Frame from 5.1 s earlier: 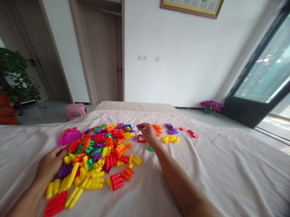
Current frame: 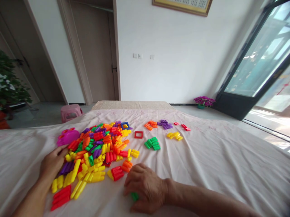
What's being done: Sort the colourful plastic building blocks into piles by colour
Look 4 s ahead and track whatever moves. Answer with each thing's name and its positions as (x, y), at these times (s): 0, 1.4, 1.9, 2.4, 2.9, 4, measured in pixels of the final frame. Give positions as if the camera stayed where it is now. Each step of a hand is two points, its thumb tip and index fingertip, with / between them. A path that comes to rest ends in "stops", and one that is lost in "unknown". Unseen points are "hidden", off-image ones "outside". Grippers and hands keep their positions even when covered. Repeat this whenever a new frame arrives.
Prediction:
green ridged block: (135, 196) (152, 138) (152, 138) (152, 138) hidden hidden
yellow double-tube block: (135, 154) (134, 153) (157, 130) (170, 135) hidden hidden
yellow single-tube block: (129, 153) (129, 153) (129, 153) (129, 153) (129, 153) (169, 128)
right hand: (131, 208)/(127, 192) (133, 159)/(130, 149) (157, 132)/(154, 129) (173, 135)/(171, 133) (136, 149)/(134, 145) (171, 129)/(168, 129)

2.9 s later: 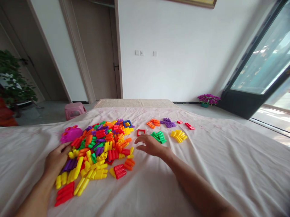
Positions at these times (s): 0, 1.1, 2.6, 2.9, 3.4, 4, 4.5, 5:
yellow single-tube block: (132, 151) (172, 127) hidden hidden hidden hidden hidden hidden
yellow ridged block: (127, 131) (127, 131) (127, 131) (129, 134) (166, 129) (172, 134) hidden hidden
right hand: (138, 147)/(136, 144) (174, 128)/(171, 127) (129, 137)/(128, 131) (130, 136)/(129, 132) (169, 126)/(168, 129) (154, 132)/(153, 131) (164, 133)/(159, 126) (163, 133)/(157, 127)

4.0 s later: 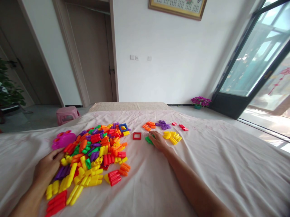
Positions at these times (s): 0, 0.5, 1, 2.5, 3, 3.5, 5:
small yellow block: (126, 133) (126, 133) (126, 133) (149, 127) (177, 135) hidden hidden
right hand: (150, 134)/(148, 133) (159, 135)/(155, 128) (158, 135)/(153, 129) (149, 129)/(149, 126) (174, 131)/(174, 130) (151, 134)/(149, 133) (169, 127)/(167, 126)

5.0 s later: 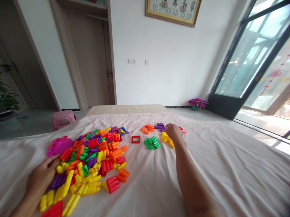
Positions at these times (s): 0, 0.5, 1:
short yellow tube block: (166, 128) (164, 134) (164, 134)
orange tube block: (123, 148) (123, 148) (130, 143)
right hand: (168, 130)/(166, 129) (131, 147)/(124, 146) (130, 145)/(128, 143)

